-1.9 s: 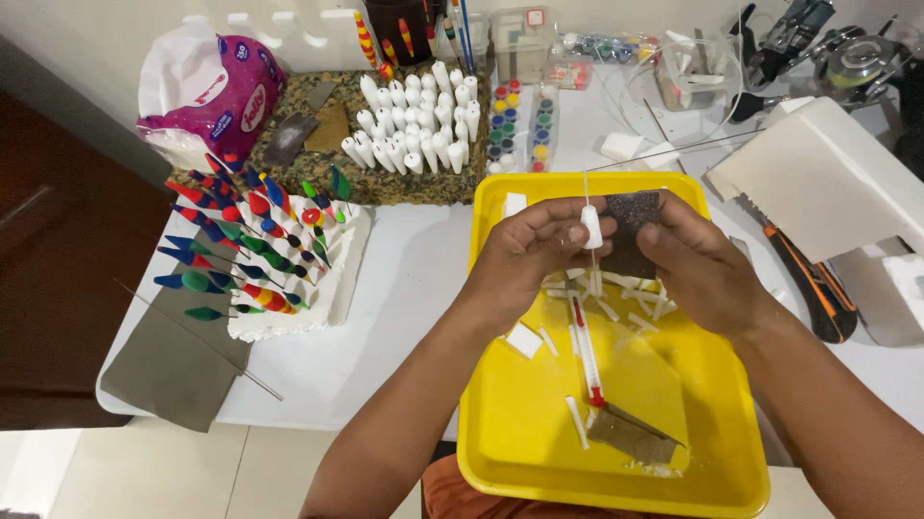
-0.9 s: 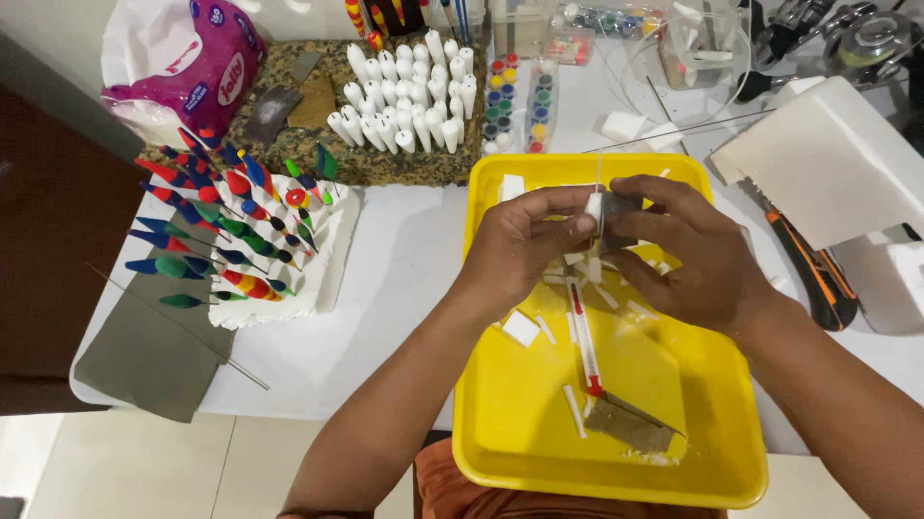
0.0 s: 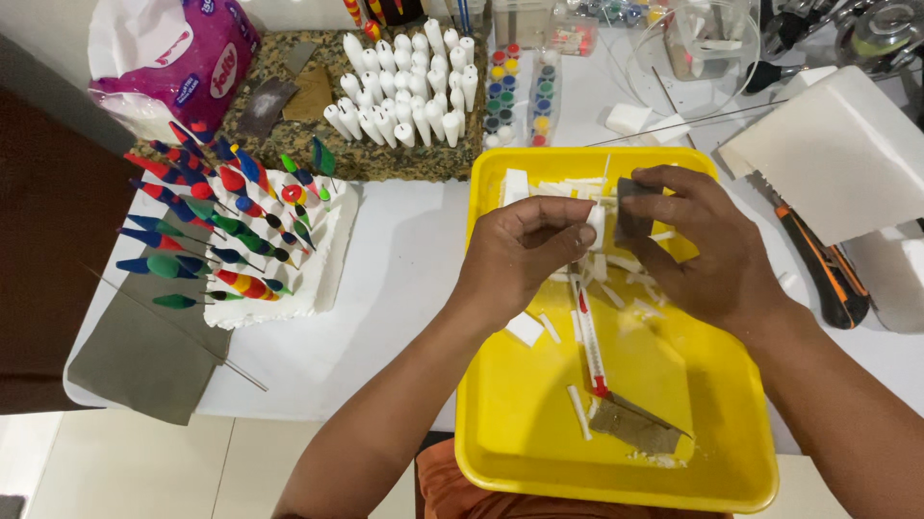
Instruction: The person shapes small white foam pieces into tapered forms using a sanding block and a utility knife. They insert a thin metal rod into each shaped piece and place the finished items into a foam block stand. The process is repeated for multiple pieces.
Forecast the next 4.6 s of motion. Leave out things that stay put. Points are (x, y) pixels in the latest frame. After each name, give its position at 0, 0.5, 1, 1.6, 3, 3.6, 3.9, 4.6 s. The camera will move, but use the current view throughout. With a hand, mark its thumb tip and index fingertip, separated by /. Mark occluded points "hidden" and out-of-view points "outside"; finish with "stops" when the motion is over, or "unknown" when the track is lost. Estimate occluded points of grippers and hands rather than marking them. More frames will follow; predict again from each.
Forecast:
small dark sandpaper piece: (632, 211) (616, 231) (633, 208) (615, 231) (634, 212) (617, 230) (631, 218) (639, 215)
right hand: (629, 235)/(628, 206) (624, 252)/(619, 234) (629, 237)/(625, 214) (616, 250)/(610, 237) (629, 235)/(629, 211) (619, 247)/(617, 234) (624, 239)/(625, 224) (631, 241)/(634, 213)

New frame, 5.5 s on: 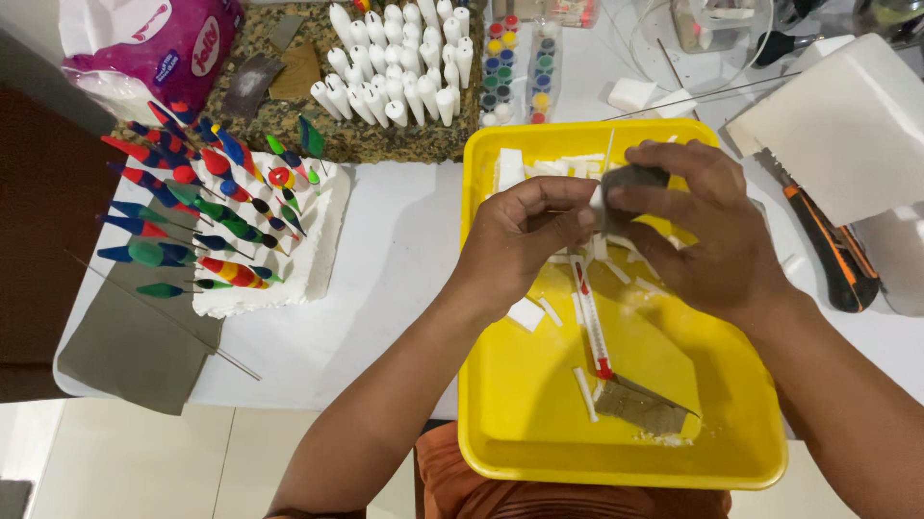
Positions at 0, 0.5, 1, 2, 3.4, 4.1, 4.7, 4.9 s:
small dark sandpaper piece: (631, 193) (643, 186) (621, 202) (628, 202) (621, 203) (630, 199) (647, 183) (645, 178)

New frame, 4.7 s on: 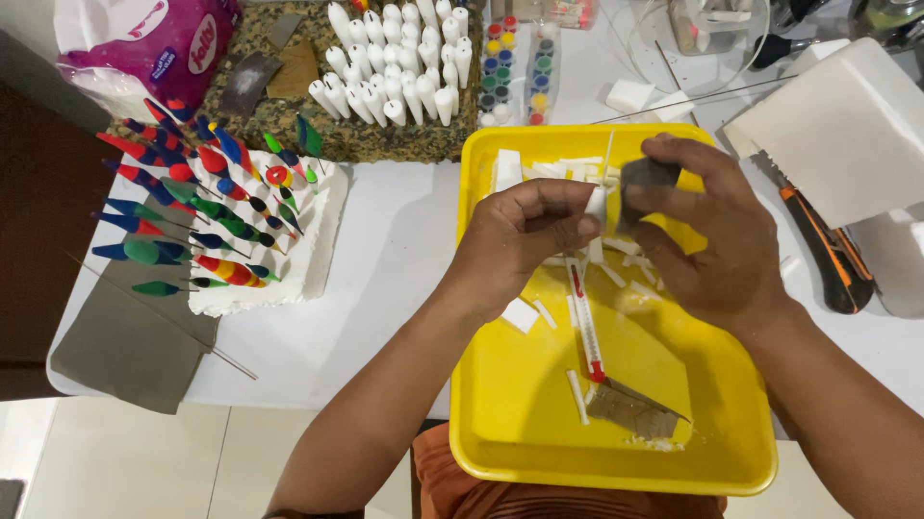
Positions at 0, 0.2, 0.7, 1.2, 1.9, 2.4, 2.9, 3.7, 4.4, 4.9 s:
small dark sandpaper piece: (645, 187) (644, 182) (629, 200) (649, 185) (656, 179) (625, 201) (632, 198) (617, 204) (623, 200) (637, 191)
right hand: (635, 215)/(632, 193) (637, 211)/(629, 191) (627, 223)/(617, 208) (636, 216)/(635, 186) (641, 210)/(640, 182) (620, 230)/(617, 207) (626, 228)/(626, 200) (618, 228)/(606, 212) (625, 227)/(613, 207) (629, 223)/(623, 196)

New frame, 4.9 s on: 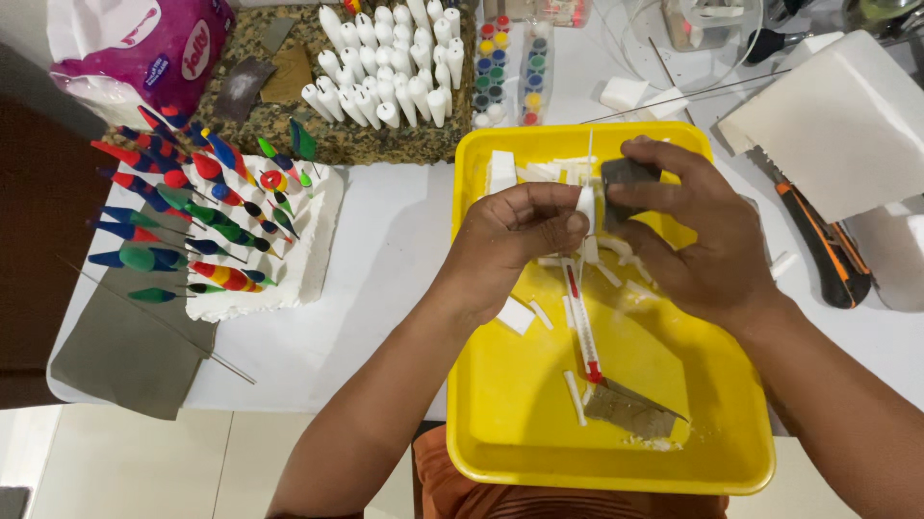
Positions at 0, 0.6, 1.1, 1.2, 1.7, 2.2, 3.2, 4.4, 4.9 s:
small dark sandpaper piece: (628, 189) (624, 190) (628, 196) (610, 209) (618, 197) (627, 196) (659, 203) (659, 200) (668, 204)
left hand: (576, 224)/(576, 197) (572, 219)/(575, 193) (573, 215)/(582, 192) (574, 215)/(586, 192) (569, 213)/(579, 192) (570, 210)/(582, 192) (557, 216)/(568, 182) (569, 228)/(574, 195) (581, 233)/(592, 200)
right hand: (621, 221)/(615, 194) (618, 221)/(612, 191) (617, 225)/(619, 186) (610, 233)/(600, 214) (617, 223)/(608, 194) (619, 219)/(619, 183) (683, 218)/(641, 167) (658, 209)/(645, 179) (696, 204)/(644, 174)

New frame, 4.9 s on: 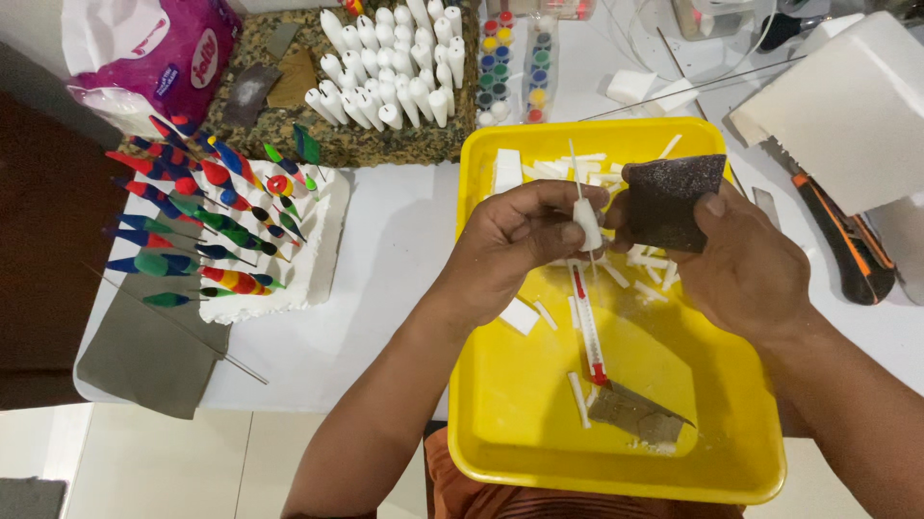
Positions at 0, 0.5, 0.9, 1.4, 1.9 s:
white foam piece on a thin rod: (586, 223) (581, 202) stops
small dark sandpaper piece: (671, 202) (610, 222) (609, 197) (616, 192) (615, 200)
left hand: (579, 234)/(590, 200) (573, 213)/(582, 187) (567, 212)/(576, 188) stops
right hand: (700, 202)/(647, 171) (618, 253)/(605, 188) (615, 247)/(614, 180) (615, 224)/(604, 188) (614, 233)/(602, 193)

